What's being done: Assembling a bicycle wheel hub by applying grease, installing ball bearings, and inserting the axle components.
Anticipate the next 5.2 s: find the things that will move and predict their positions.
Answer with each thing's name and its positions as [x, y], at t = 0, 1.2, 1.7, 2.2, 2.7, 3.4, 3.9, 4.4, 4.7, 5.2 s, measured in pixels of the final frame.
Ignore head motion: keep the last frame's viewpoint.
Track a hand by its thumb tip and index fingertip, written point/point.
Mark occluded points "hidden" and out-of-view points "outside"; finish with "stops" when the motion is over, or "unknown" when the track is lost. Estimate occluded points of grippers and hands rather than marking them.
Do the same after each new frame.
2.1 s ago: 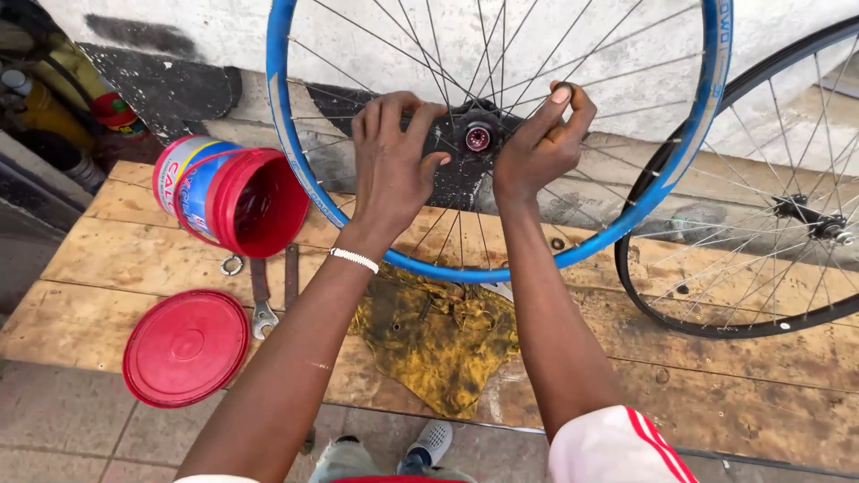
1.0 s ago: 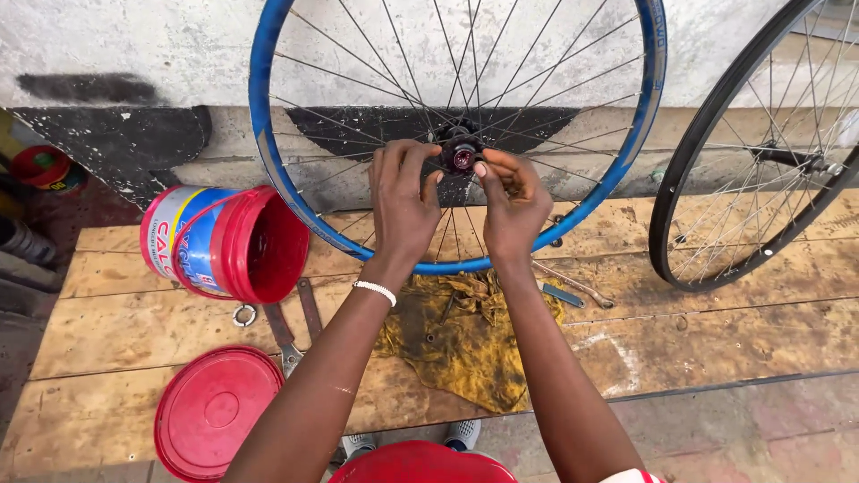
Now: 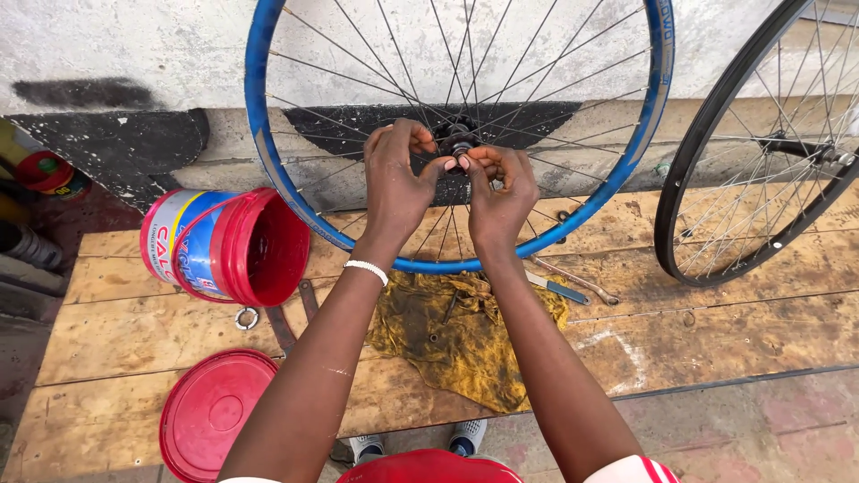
blue-handled cone wrench: [556, 287] [556, 287] [556, 287] [555, 276] [555, 269] [480, 177] [468, 176] stops
left hand: [453, 161]/[430, 141] [469, 153]/[438, 151] [467, 151]/[437, 152] [483, 205]/[448, 182] [503, 308]/[494, 296] [493, 185]/[453, 136] [487, 177]/[462, 134] [481, 169]/[459, 131] [489, 170]/[461, 137] [490, 167]/[466, 136]
right hand: [469, 153]/[474, 151] [481, 153]/[478, 137] [472, 166]/[484, 138] [529, 272]/[525, 266] [559, 278]/[560, 276] [481, 191]/[485, 183] [474, 194]/[489, 177] [471, 190]/[490, 178] [474, 190]/[481, 178] [459, 199]/[487, 172]

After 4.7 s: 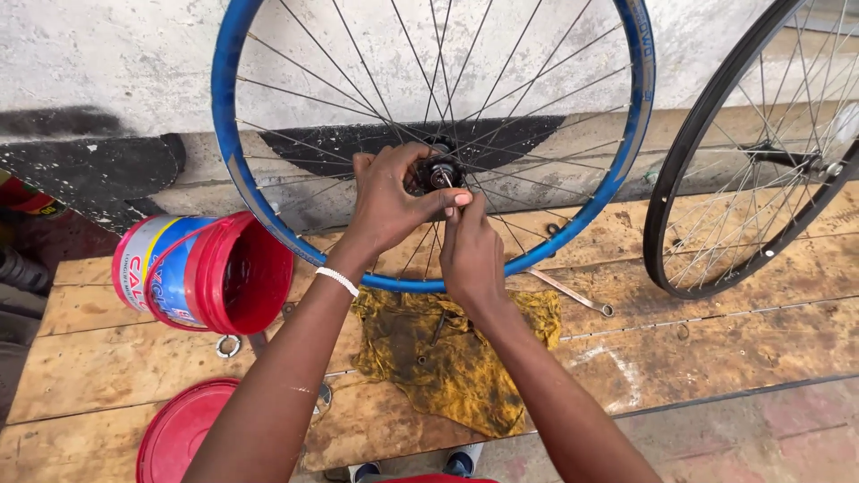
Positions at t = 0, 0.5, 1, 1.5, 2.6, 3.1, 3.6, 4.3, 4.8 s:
blue-handled cone wrench: [454, 192] [452, 196] [458, 186] [454, 191] [452, 189] [455, 208] [479, 233] [471, 226] [476, 223]
left hand: [466, 195]/[438, 160] [467, 192]/[443, 158] [465, 188]/[443, 159] [469, 193]/[441, 156] [467, 202]/[443, 156] [450, 205]/[438, 160] [433, 185]/[441, 158] [439, 168]/[443, 156] [440, 166]/[443, 154]
right hand: [454, 214]/[461, 200] [440, 222]/[467, 192] [429, 222]/[473, 193] [437, 217]/[466, 190] [429, 221]/[463, 193] [462, 217]/[459, 220] [449, 196]/[470, 214] [452, 195]/[457, 219] [453, 190]/[454, 222]

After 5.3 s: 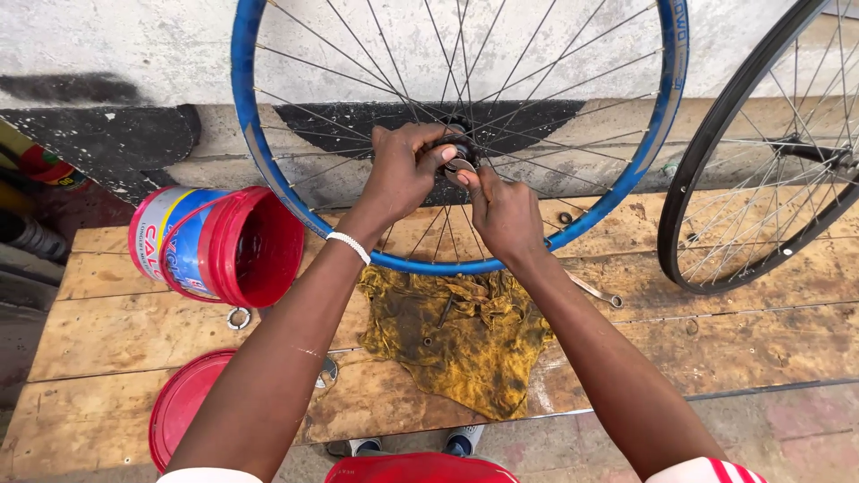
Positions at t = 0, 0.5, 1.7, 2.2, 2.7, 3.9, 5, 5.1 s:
blue-handled cone wrench: [494, 201] [506, 206] [470, 228] [483, 230] [474, 237] [475, 220] [546, 288] [554, 302]
left hand: [456, 145]/[458, 134] [459, 147]/[464, 139] [454, 143]/[458, 132] [456, 142]/[459, 131] [462, 155]/[450, 142] [457, 161]/[458, 138] [451, 217]/[449, 193] [461, 264]/[459, 260]
right hand: [469, 176]/[479, 197] [467, 179]/[484, 193] [459, 177]/[446, 212] [461, 177]/[455, 207] [462, 178]/[457, 210] [473, 210]/[459, 223] [531, 267]/[533, 269] [533, 276]/[542, 268]

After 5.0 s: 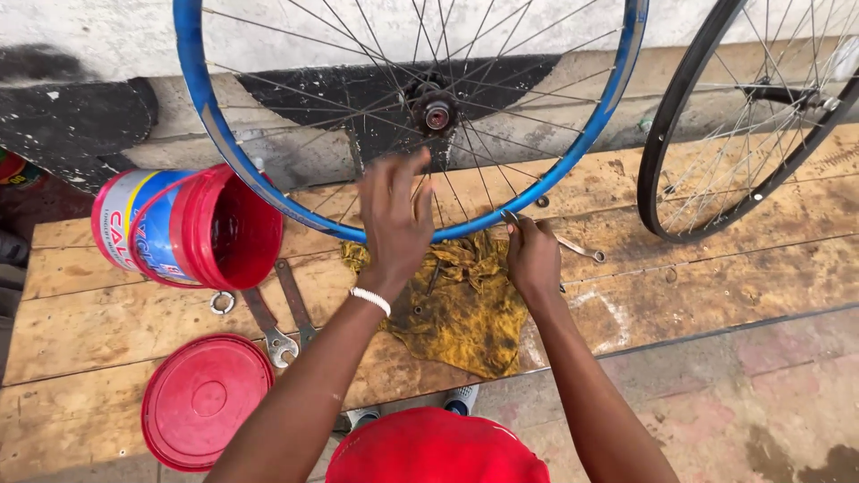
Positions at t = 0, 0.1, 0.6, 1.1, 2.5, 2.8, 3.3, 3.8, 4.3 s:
blue-rimmed bicycle wheel: [431, 105] [431, 105] [431, 105] [431, 105] [431, 105] [431, 105] [431, 105] [431, 106] [414, 122]
blue-handled cone wrench: [530, 248] [539, 262] [548, 283] stops
dark threaded axle: [434, 278] [435, 275] [440, 266] [458, 258] [466, 241] [507, 241] [506, 231] [546, 211] [708, 194]
small metal axle nut: hidden hidden hidden hidden hidden [445, 248] [448, 234] [473, 260] [497, 286]
left hand: [431, 179]/[427, 152] [444, 228]/[442, 224] [434, 277]/[428, 268] [452, 262]/[449, 255] [452, 246]/[449, 245] [457, 247]/[451, 239] [462, 230]/[460, 222] [466, 134]/[409, 96] [457, 153]/[399, 117]
right hand: [515, 227]/[516, 229] [517, 237]/[525, 228] [482, 247]/[483, 242] [467, 248]/[466, 242] [462, 233]/[474, 247] [497, 233]/[491, 245] [500, 223]/[497, 230] [541, 198]/[536, 201] [726, 184]/[695, 178]

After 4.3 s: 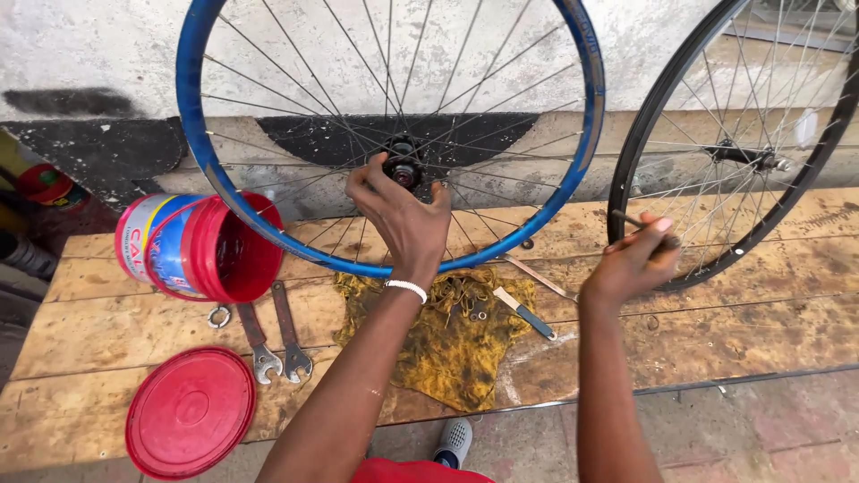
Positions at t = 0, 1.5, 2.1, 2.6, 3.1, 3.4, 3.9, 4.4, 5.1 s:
blue-rimmed bicycle wheel: [401, 161] [286, 269] [314, 246] [332, 234] [349, 220] [369, 211] [381, 208] [389, 208] [385, 201]
dark threaded axle: [644, 229] [456, 296] [361, 275] [348, 274] [382, 245] [401, 231] [414, 225] [416, 222] [410, 209]
left hand: [432, 187]/[380, 153] [240, 286]/[247, 272] [202, 249]/[251, 238] [212, 229]/[257, 221] [248, 205]/[293, 202] [285, 198]/[319, 194] [308, 187]/[341, 183] [316, 189]/[349, 184] [313, 184]/[340, 179]
right hand: [668, 224]/[644, 219] [462, 290]/[464, 285] [390, 273]/[384, 237] [379, 284]/[361, 231] [396, 253]/[407, 237] [426, 248]/[426, 227] [440, 237]/[437, 217] [424, 230]/[432, 208] [420, 216]/[422, 190]

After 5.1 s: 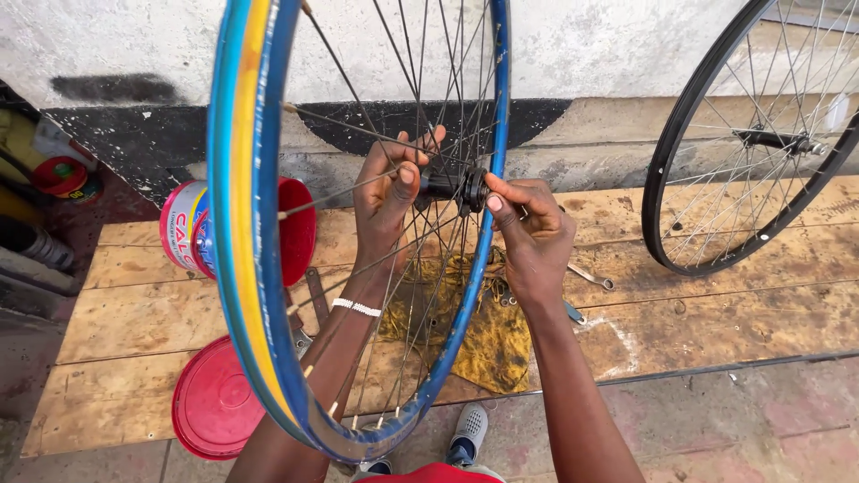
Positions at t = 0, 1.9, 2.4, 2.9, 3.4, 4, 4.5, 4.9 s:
blue-rimmed bicycle wheel: [444, 185] [484, 155] [509, 143] [484, 142] [459, 142] stops
left hand: [407, 162]/[423, 160] [279, 177]/[250, 167] [313, 210]/[280, 176] [388, 147]/[411, 103] [431, 191]/[454, 107] [441, 171]/[461, 123] [446, 168]/[464, 120] [446, 166]/[466, 116]
right hand: [492, 197]/[496, 171] outside/[725, 6] outside unknown

